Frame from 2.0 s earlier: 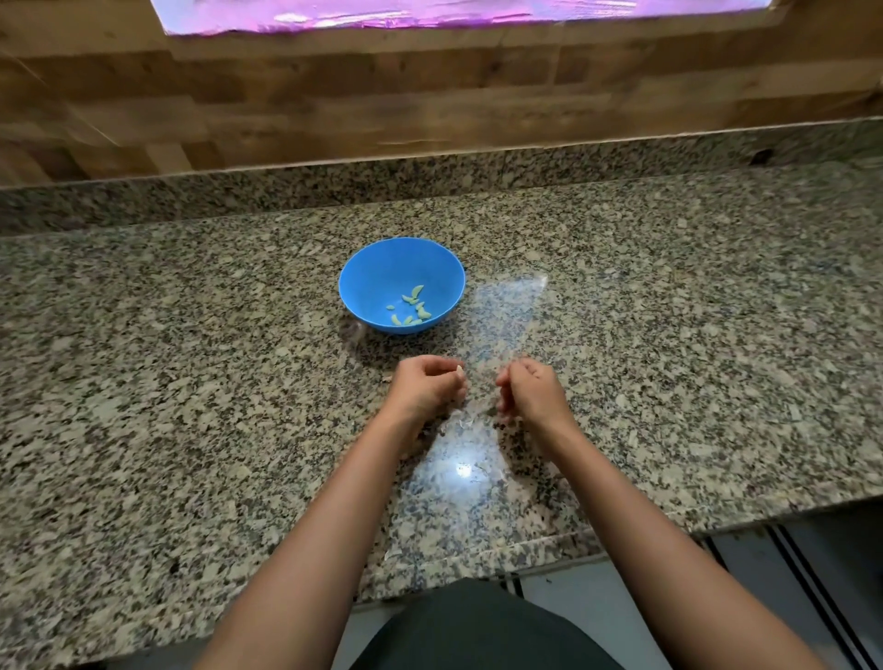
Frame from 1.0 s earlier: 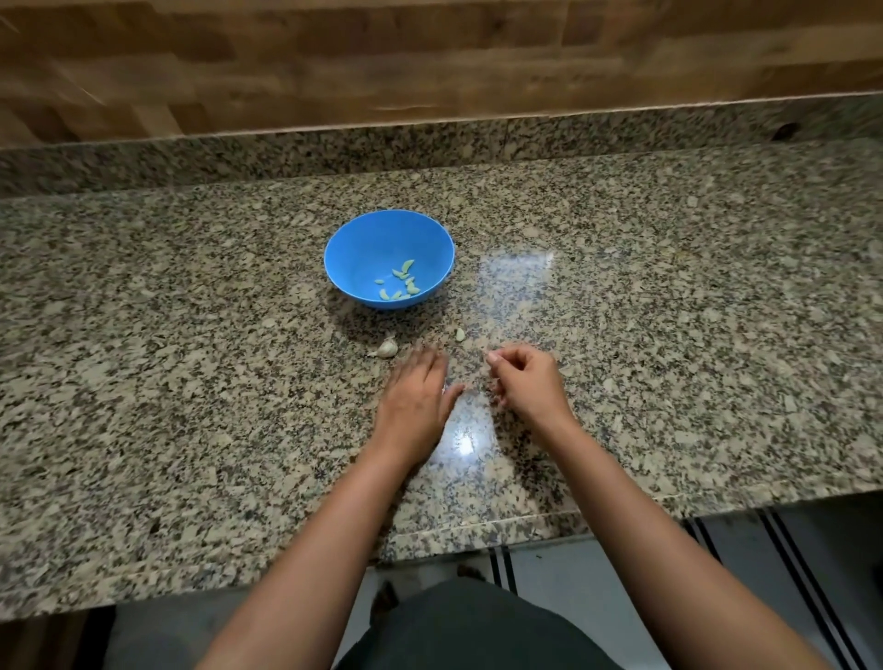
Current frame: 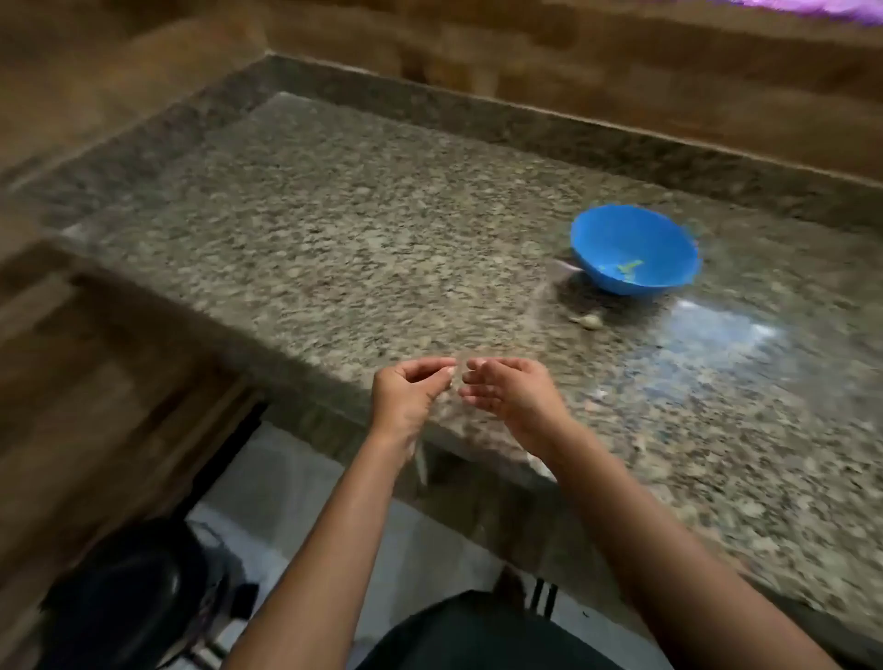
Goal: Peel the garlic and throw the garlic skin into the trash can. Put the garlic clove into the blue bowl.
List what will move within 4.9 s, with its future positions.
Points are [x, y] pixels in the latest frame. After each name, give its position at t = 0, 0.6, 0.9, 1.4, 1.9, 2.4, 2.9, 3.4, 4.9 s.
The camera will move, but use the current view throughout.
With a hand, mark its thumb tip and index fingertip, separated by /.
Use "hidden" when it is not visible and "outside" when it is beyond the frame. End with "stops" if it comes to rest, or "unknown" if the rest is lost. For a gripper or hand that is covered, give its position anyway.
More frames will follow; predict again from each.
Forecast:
white garlic bulb piece: [590, 321] [590, 321] [590, 321] [590, 321] [590, 321] [590, 321] [590, 321] [590, 321] [612, 314]
garlic skin scraps: [458, 370] outside outside [14, 606] hidden hidden hidden hidden hidden
left hand: [454, 375]/[457, 364] outside outside outside outside/[18, 590] outside [236, 334]/[244, 335] [570, 290]/[583, 293] [616, 318]/[616, 320]
right hand: [478, 369]/[467, 370] outside outside [7, 578]/[18, 583] [14, 596]/[25, 599] [15, 528]/[20, 522] [310, 331]/[297, 333] [625, 317]/[623, 313] [628, 312]/[624, 315]

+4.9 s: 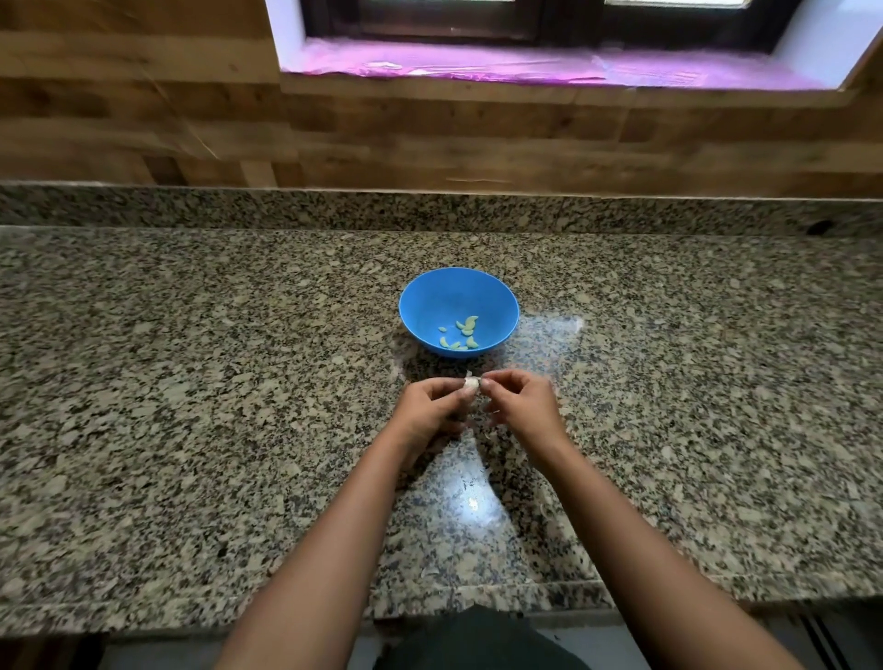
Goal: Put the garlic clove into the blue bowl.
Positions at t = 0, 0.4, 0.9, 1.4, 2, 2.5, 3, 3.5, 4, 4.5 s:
white garlic bulb piece: [470, 384] [468, 383] [471, 392] [478, 394] [466, 397] [444, 405] [441, 404] [438, 402] stops
small garlic clove: hidden hidden hidden hidden hidden [485, 417] [479, 402] [500, 409] [504, 432] [500, 432]
left hand: [476, 389]/[477, 389] [470, 393]/[474, 377] [470, 395]/[472, 380] [476, 402]/[479, 387] [464, 403]/[468, 381] [443, 410]/[442, 392] [476, 403]/[476, 399] [482, 417]/[482, 401] [484, 446]/[474, 412] [470, 430]/[474, 417]
right hand: [484, 381]/[482, 383] [469, 391]/[467, 384] [469, 389]/[465, 394] [473, 395]/[477, 397] [481, 399]/[470, 398] [485, 413]/[486, 404] [481, 401]/[487, 395] [497, 398]/[496, 409] [499, 428]/[500, 430] [501, 428]/[496, 429]

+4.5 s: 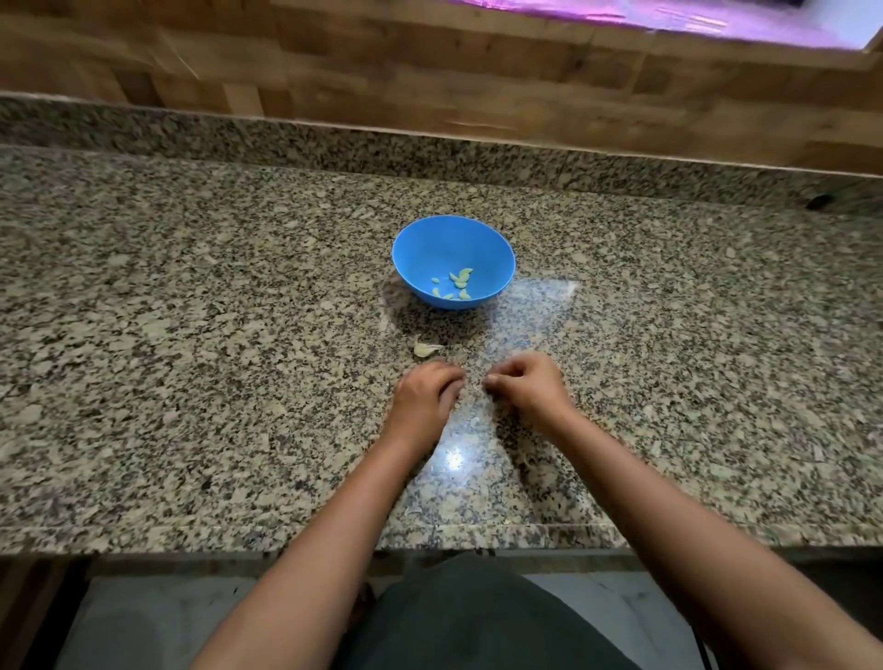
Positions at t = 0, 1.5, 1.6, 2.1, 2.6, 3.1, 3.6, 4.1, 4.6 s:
small garlic clove: [488, 383] [485, 367] [485, 366] [487, 364] [486, 369] [488, 366] [483, 359] [485, 359] [493, 361]
left hand: [459, 380]/[464, 368] [483, 364]/[484, 363] [483, 365]/[484, 365] [485, 363]/[487, 366] [481, 363]/[485, 370] [481, 362]/[484, 365] [476, 347]/[478, 354] [483, 346]/[489, 361] [487, 364]/[488, 366]
right hand: [490, 379]/[485, 380] [487, 370]/[480, 367] [485, 368]/[480, 367] [487, 369]/[480, 361] [485, 371]/[479, 360] [494, 370]/[494, 366] [489, 359]/[483, 361] [491, 360]/[487, 359] [499, 357]/[499, 359]

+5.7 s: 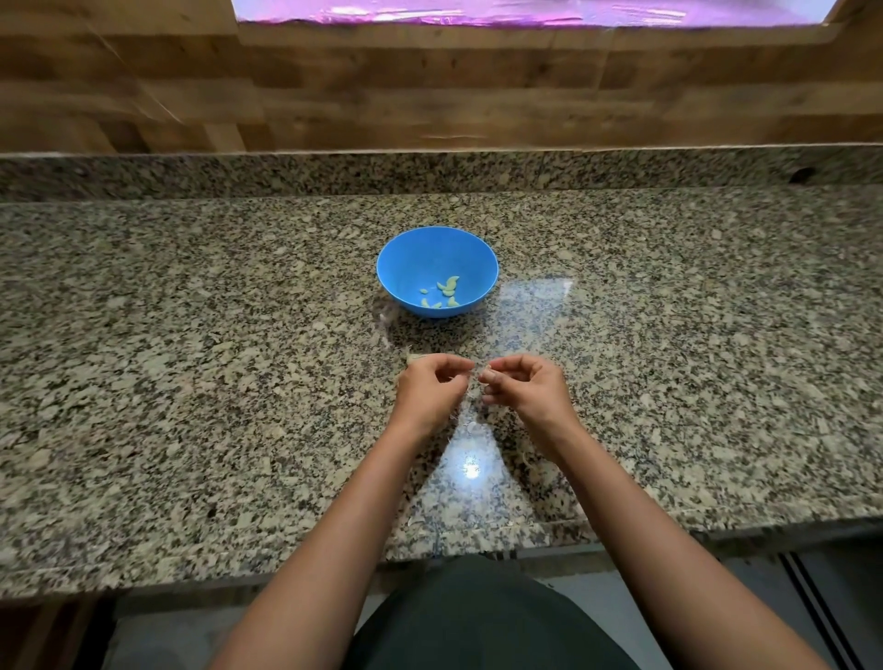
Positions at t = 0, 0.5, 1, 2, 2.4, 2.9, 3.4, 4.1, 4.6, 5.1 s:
small garlic clove: [484, 370] [483, 367] [481, 368] [484, 369] [484, 366] [487, 364] [489, 365] [503, 360] [509, 351] [509, 351]
left hand: [465, 375]/[476, 367] [481, 367]/[481, 368] [484, 368]/[477, 370] [483, 366]/[481, 368] [483, 364]/[482, 369] [484, 364]/[483, 369] [489, 361]/[485, 367] [476, 367]/[473, 373] [451, 374]/[452, 373] [415, 390]/[429, 370]
right hand: [483, 377]/[487, 370] [482, 373]/[482, 367] [479, 375]/[479, 369] [485, 373]/[481, 368] [488, 371]/[480, 363] [489, 368]/[480, 359] [489, 370]/[483, 363] [504, 363]/[505, 354] [515, 351]/[510, 341] [431, 410]/[463, 356]

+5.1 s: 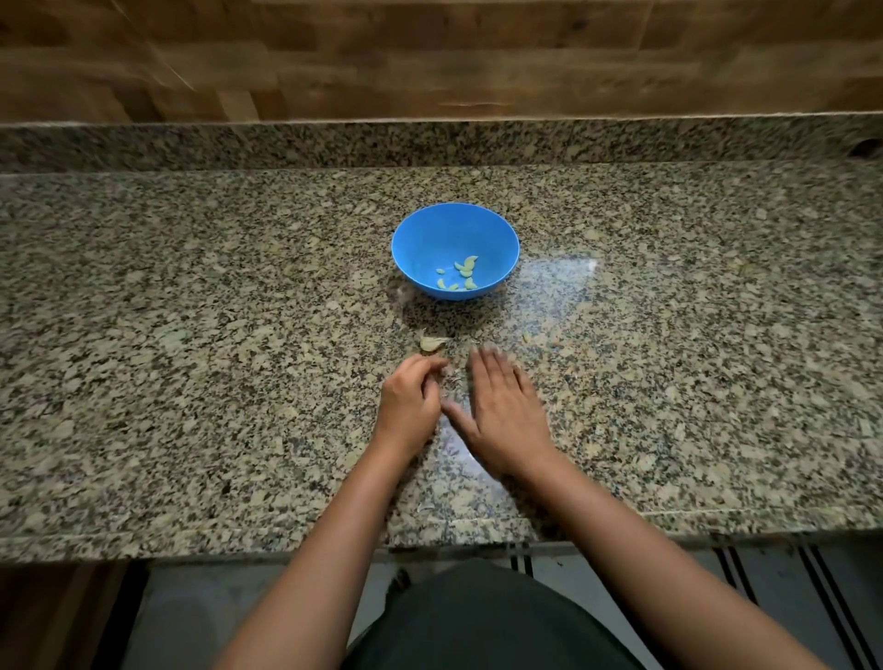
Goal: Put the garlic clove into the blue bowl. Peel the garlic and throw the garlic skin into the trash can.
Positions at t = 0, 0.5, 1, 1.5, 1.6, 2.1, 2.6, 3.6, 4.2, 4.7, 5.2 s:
garlic skin scraps: hidden [476, 418] [532, 377] [551, 379] [553, 380] [552, 379] [530, 390] outside outside hidden hidden
left hand: [428, 375]/[443, 355] [442, 395]/[451, 364] [517, 412]/[464, 349] [546, 459]/[502, 364] [547, 477]/[501, 366] [518, 385]/[511, 343] [493, 411]/[498, 394] outside outside outside outside
right hand: [444, 396]/[478, 341] [480, 412]/[468, 405] [534, 378]/[528, 368] [553, 382]/[549, 371] [552, 383]/[550, 373] [551, 384]/[548, 375] [532, 392]/[528, 384] outside outside outside outside

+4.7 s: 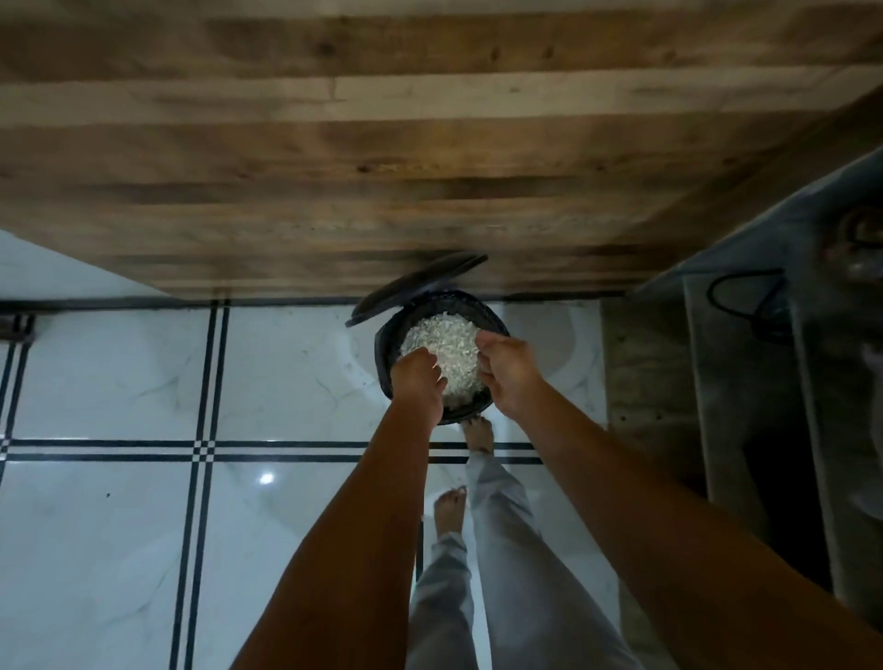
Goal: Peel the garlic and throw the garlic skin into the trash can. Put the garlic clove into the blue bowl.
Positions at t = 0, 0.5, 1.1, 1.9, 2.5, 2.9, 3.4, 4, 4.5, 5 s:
left hand: [425, 358]/[431, 350] [470, 315]/[488, 316] outside outside outside outside outside outside outside outside
right hand: [479, 343]/[465, 342] [535, 318]/[521, 313] outside outside unknown

